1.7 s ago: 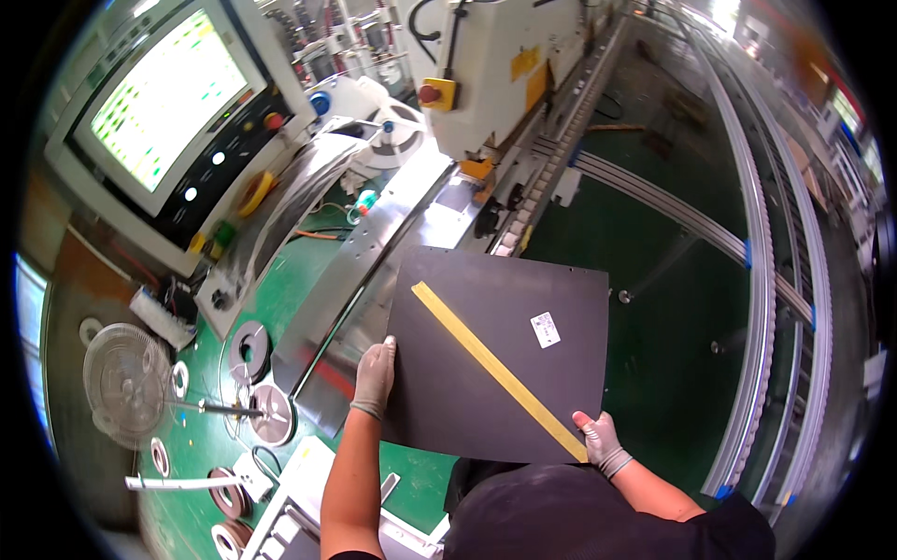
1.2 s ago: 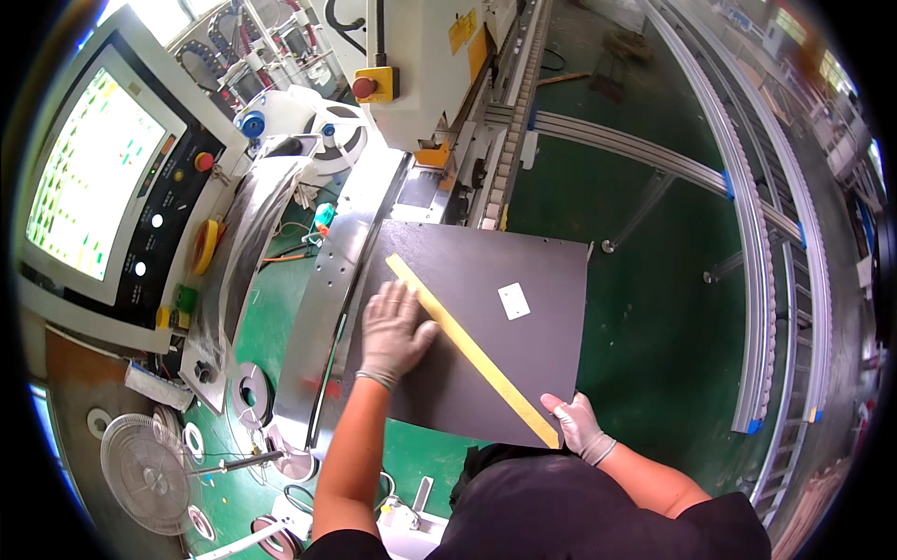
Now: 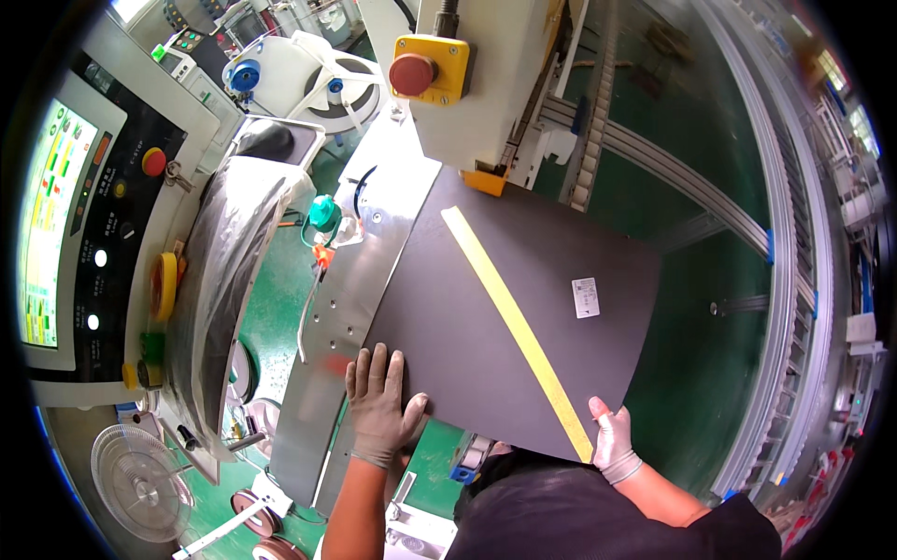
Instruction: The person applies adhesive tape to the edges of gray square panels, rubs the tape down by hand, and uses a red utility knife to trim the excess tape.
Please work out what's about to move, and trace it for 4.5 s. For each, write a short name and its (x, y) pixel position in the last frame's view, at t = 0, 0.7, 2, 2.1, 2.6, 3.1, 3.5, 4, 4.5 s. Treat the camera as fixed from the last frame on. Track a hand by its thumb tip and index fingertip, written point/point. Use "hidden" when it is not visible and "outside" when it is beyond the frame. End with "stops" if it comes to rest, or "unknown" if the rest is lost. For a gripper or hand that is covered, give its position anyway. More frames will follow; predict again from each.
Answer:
gray square panel with long yellow tape: (510, 315) (565, 204) hidden hidden hidden hidden hidden hidden hidden
left hand: (421, 396)/(395, 355) (420, 324)/(384, 292) outside outside outside outside outside outside outside
right hand: (591, 400)/(594, 398) (643, 270)/(633, 270) (528, 501)/(528, 492) (502, 519)/(501, 511) outside outside outside outside outside

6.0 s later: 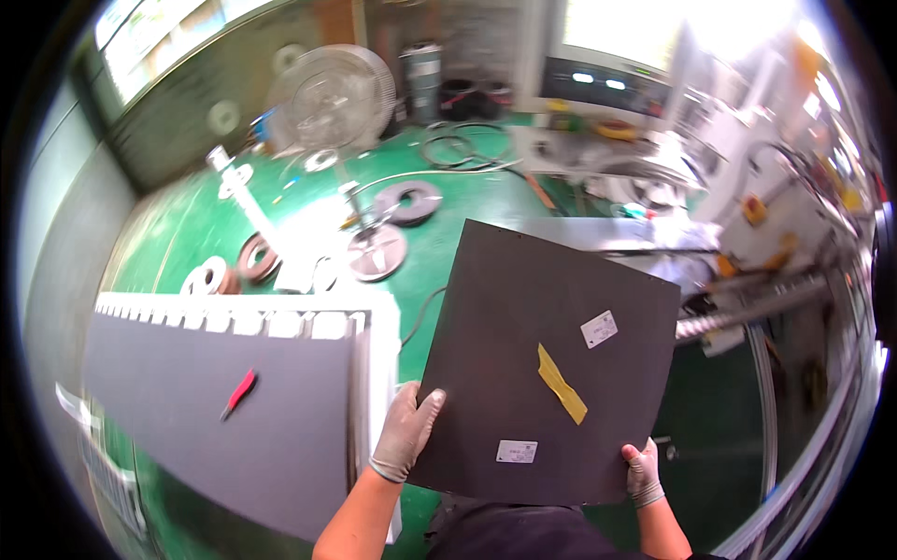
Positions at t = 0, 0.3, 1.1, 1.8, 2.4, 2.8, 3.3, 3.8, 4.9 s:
gray square panel with short yellow tape: (549, 371) (626, 378) (637, 363) (628, 371) (635, 347) (636, 340) (642, 340) (662, 341) (730, 317)
left hand: (442, 392)/(433, 393) (556, 342)/(544, 351) (608, 277)/(605, 281) (650, 290)/(648, 271) (546, 339)/(563, 298) (554, 337)/(567, 302) (558, 347)/(568, 309) (586, 341)/(592, 298) (641, 308)/(643, 275)
right hand: (629, 447)/(624, 427) (650, 464)/(647, 450) (622, 456)/(618, 461) (619, 443)/(618, 447) (621, 431)/(615, 436) (610, 437)/(612, 442) (624, 429)/(617, 436) (643, 423)/(641, 429) (727, 377)/(724, 377)

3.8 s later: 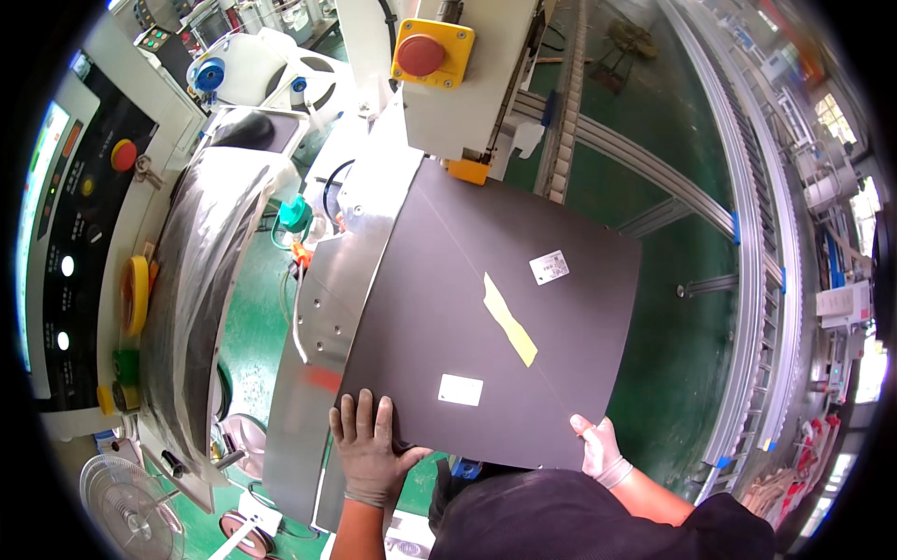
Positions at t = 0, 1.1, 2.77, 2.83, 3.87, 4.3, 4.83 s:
gray square panel with short yellow tape: (498, 315) (544, 159) hidden hidden hidden hidden hidden
red utility knife: outside outside outside outside (280, 557) (207, 458) (195, 392)
left hand: (433, 451)/(381, 402) (433, 330)/(388, 288) (399, 504)/(360, 504) (397, 530)/(366, 534) unknown
right hand: (571, 421)/(575, 423) (613, 229)/(605, 223) (603, 311)/(606, 316) (585, 332)/(587, 336) (543, 444)/(546, 429) (547, 394)/(547, 382) (608, 385)/(611, 382)

